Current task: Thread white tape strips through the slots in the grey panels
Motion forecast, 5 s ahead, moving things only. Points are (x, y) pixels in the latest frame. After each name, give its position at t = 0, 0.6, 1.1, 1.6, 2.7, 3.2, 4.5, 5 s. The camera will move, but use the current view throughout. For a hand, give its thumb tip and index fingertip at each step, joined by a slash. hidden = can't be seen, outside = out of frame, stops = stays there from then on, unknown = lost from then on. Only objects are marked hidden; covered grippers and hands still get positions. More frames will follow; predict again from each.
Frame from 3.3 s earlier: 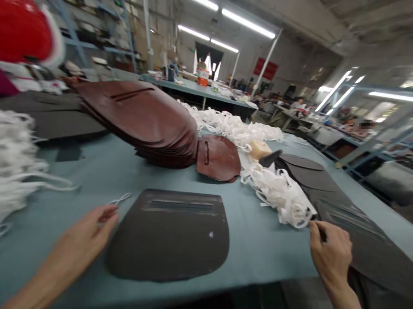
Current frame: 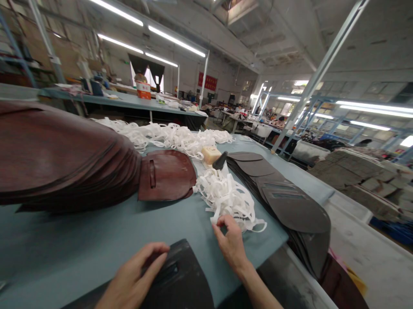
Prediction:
white tape strip: hidden (203, 219) (157, 252) (120, 292) (121, 283) (103, 295) (130, 284) (121, 285)
left hand: (169, 257)/(168, 249) (188, 220)/(186, 224) (137, 243)/(140, 247) outside outside outside outside outside
right hand: (217, 225)/(219, 229) (221, 221)/(219, 204) (169, 262)/(165, 261) (168, 260)/(175, 264) (179, 244)/(181, 249) (143, 274)/(135, 283) (184, 256)/(178, 259) outside

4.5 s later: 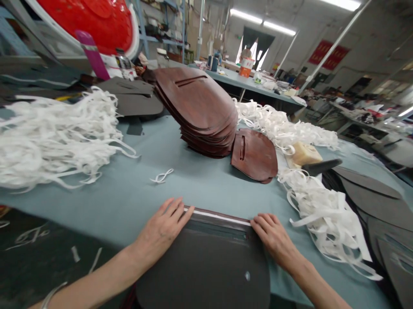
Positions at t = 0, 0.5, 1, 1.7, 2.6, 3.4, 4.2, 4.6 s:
white tape strip: (219, 216) (212, 207) stops
white tape strip: (162, 177) (165, 175) (187, 184) (201, 199) (201, 228) (214, 234) stops
left hand: (177, 219)/(194, 208) (157, 181)/(161, 180) (185, 192)/(182, 197) (198, 204)/(194, 209) (180, 203)/(178, 205) (178, 226)/(177, 233) (173, 224)/(173, 228) (179, 243)/(187, 227)
right hand: (258, 231)/(250, 228) (181, 186)/(174, 182) (191, 184)/(189, 187) (206, 196)/(208, 194) (228, 227)/(224, 226) (245, 240)/(245, 244) (244, 238)/(245, 245) (249, 239)/(248, 246)

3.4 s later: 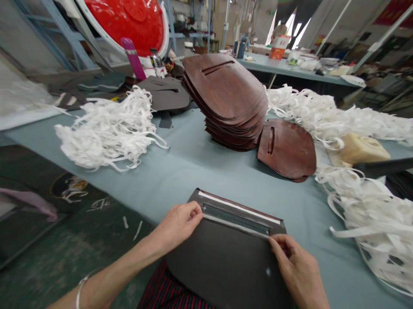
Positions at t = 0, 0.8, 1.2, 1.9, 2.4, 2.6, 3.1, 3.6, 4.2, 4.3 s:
grey slotted panel: (226, 253) (226, 253) (226, 253) (226, 253) (226, 253) (217, 237) (211, 226) (206, 229) (212, 238) (213, 238)
white tape strip: (236, 227) (234, 223) (243, 223) (233, 210) (222, 206) (219, 209) (212, 201) (228, 217) (222, 211) (221, 208)
left hand: (202, 214)/(200, 220) (197, 211)/(197, 215) (202, 229)/(210, 216) (208, 217)/(216, 205) (207, 199)/(205, 183) (201, 196)/(197, 176) (200, 197)/(199, 189) (197, 197)/(206, 191) stops
right hand: (271, 239)/(270, 244) (270, 237)/(270, 245) (276, 239)/(275, 247) (260, 231)/(252, 223) (241, 220)/(234, 221) (230, 213)/(225, 206) (231, 208)/(230, 211) (209, 198)/(203, 195) (255, 237)/(245, 232) (245, 222)/(236, 218)

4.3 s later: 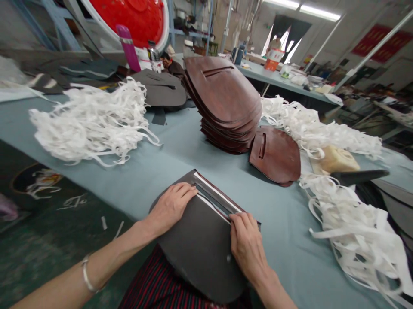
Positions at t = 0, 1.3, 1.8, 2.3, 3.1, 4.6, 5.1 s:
grey slotted panel: (203, 239) (203, 237) (205, 210) (216, 218) (217, 201) stops
white tape strip: (215, 209) (220, 215) (217, 213) stops
white tape strip: hidden hidden hidden hidden hidden (218, 220) (210, 217)
left hand: (190, 199)/(199, 193) (215, 233)/(220, 214) (207, 224)/(219, 210) (214, 208)/(223, 202) (159, 155)/(166, 157) (188, 203)/(190, 210) (177, 199)/(177, 203)
right hand: (235, 223)/(227, 219) (243, 247)/(235, 235) (221, 248)/(218, 248) unknown

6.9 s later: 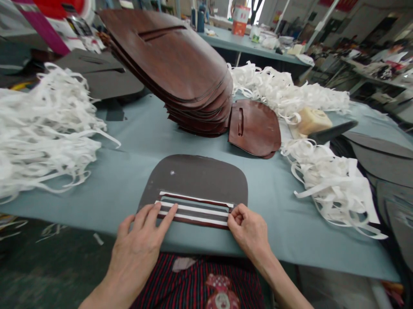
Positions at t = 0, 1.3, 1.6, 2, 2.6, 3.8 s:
grey slotted panel: (195, 189) (195, 189) (188, 191) (188, 194) (192, 192) (197, 185)
white tape strip: (195, 209) (188, 200) (190, 203) (181, 200) (195, 206) (188, 199)
left hand: (154, 227)/(176, 205) (165, 205)/(164, 192) (164, 205)/(163, 191) (165, 204)/(164, 187) (168, 205)/(168, 193) (189, 211)/(198, 195)
right hand: (234, 216)/(234, 221) (210, 200)/(210, 203) (179, 190)/(172, 194) (190, 208)/(183, 202) (230, 226)/(222, 226) (214, 212)/(202, 199)

